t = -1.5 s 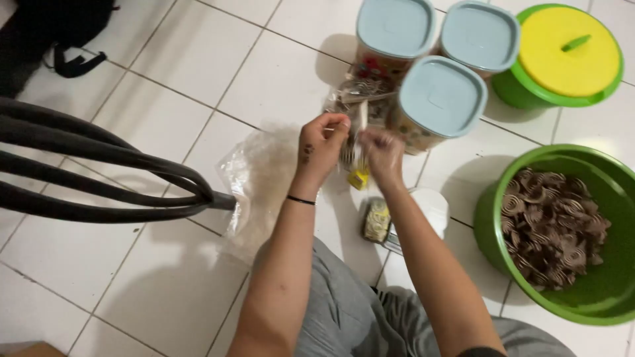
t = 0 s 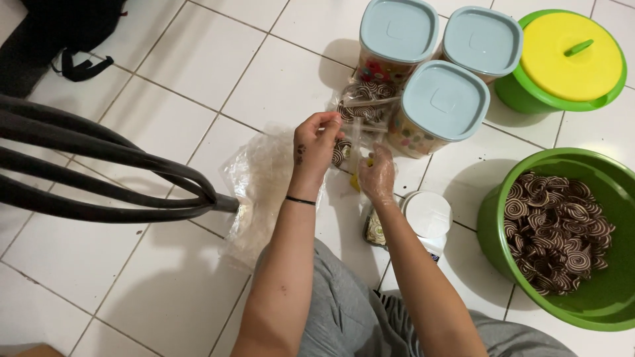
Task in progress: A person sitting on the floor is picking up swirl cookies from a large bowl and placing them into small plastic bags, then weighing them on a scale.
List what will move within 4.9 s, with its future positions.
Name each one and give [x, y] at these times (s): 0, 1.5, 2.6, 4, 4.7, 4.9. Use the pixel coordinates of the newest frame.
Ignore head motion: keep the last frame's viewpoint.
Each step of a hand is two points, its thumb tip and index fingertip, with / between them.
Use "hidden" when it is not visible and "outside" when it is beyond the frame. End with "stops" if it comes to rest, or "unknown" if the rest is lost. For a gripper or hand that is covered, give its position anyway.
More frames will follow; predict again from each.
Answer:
small clear bag of swirl cookies: [349, 149] [338, 151] [341, 145] [427, 242] [439, 255] [443, 249]
left hand: [338, 120]/[341, 117] [253, 232]/[226, 227] [254, 217]/[238, 217] [424, 226]/[428, 225] [436, 226]/[447, 223] [430, 223]/[446, 223]
right hand: [365, 162]/[373, 147] [305, 198]/[334, 178] [328, 158]/[351, 159] [458, 240]/[459, 224] [480, 246]/[479, 235] [480, 252]/[480, 239]

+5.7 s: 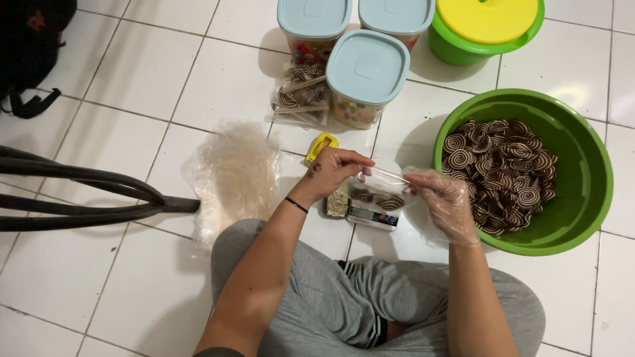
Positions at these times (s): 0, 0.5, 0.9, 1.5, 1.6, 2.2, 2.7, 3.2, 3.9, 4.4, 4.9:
small clear bag of swirl cookies: [380, 192] [382, 190] [383, 189] [383, 188] [383, 191] [385, 189] [385, 190] [382, 191] [380, 196] [385, 176] [380, 177]
left hand: [364, 165]/[372, 162] [366, 174]/[370, 164] [360, 170]/[370, 166] [367, 169]/[374, 164] [365, 167]/[373, 162] [368, 174]/[373, 168] [365, 173]/[374, 170] [371, 181]/[376, 173] [365, 177]/[370, 171] [320, 150]/[310, 147] [317, 154]/[317, 155]
right hand: [407, 187]/[404, 177] [405, 184]/[408, 173] [411, 183]/[410, 175] [406, 181]/[406, 172] [408, 181]/[406, 174] [400, 183]/[402, 174] [403, 183]/[401, 176] [390, 194]/[396, 177] [387, 190]/[391, 188] [395, 171]/[398, 171] [391, 175]/[392, 176]

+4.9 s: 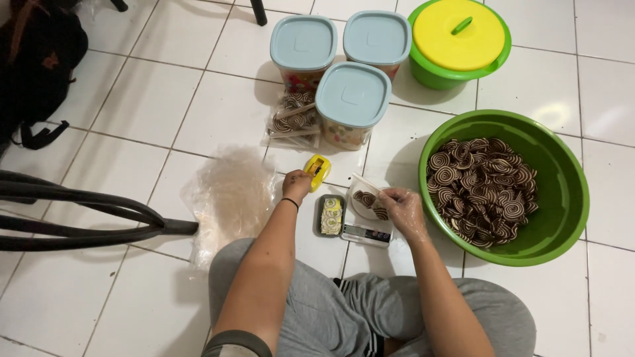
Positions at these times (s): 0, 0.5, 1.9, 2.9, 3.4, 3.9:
small clear bag of swirl cookies: [368, 198] [366, 200] [351, 169] [333, 164] stops
right hand: [379, 196]/[380, 197] [377, 198]/[379, 198] [356, 172]/[354, 171] [328, 176]/[317, 172] [328, 179]/[314, 175] [331, 181]/[319, 167]

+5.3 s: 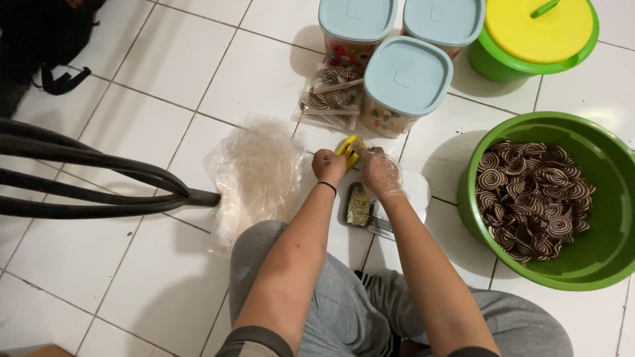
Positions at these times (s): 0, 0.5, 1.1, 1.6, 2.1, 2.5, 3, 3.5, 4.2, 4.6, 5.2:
small clear bag of swirl cookies: [373, 152] [371, 151] [374, 151] [375, 148] [372, 151] [372, 150] [372, 151] [371, 150] [382, 152] [413, 215] [432, 201]
left hand: [339, 158]/[341, 163] [340, 158]/[339, 160] [335, 160]/[333, 162] [342, 154]/[344, 160] [338, 156]/[338, 160] [341, 155]/[340, 160] [341, 157]/[341, 160] [332, 169]/[336, 169] [340, 139]/[340, 143] [404, 203]/[407, 165] [419, 188]/[420, 184]
right hand: [365, 168]/[352, 144] [365, 173]/[353, 149] [367, 171]/[354, 149] [366, 158]/[357, 143] [363, 169]/[353, 145] [361, 171]/[351, 147] [362, 165]/[350, 147] [365, 162]/[349, 148] [392, 158]/[392, 145] [420, 212]/[425, 204] [447, 203]/[450, 196]

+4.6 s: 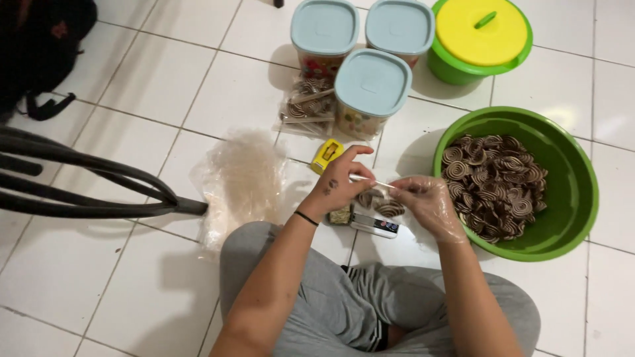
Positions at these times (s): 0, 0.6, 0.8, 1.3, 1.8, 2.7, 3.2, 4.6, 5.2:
small clear bag of swirl cookies: [380, 197] [396, 184] [394, 184] [394, 183] [393, 182] [393, 186] [394, 185] [399, 188] [400, 185]
left hand: [371, 187]/[371, 153] [383, 173]/[383, 169] [393, 180]/[394, 177] [392, 181]/[394, 181] [396, 183]/[397, 184] [394, 181]/[395, 187] [398, 180]/[393, 194] [397, 180]/[396, 191] [381, 165]/[372, 182]
right hand: [385, 194]/[390, 187] [409, 185]/[412, 180] [403, 185]/[407, 180] [405, 185]/[408, 178] [408, 183]/[408, 177] [404, 185]/[404, 179] [406, 185]/[406, 179] [408, 187]/[406, 181] [421, 185]/[421, 177]

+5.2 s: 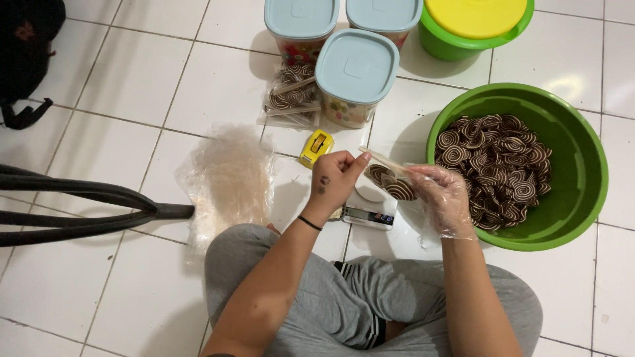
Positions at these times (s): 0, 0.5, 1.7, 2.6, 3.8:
small clear bag of swirl cookies: [389, 177] [384, 191] [380, 202] [388, 163] [392, 104]
left hand: [367, 156]/[359, 175] [381, 179]/[379, 170] [375, 189]/[378, 189] [336, 151]/[335, 145] [344, 148]/[342, 145]
right hand: [411, 175]/[411, 167] [408, 184]/[406, 177] [385, 197]/[385, 198] [395, 162]/[398, 163] [379, 116]/[382, 114]

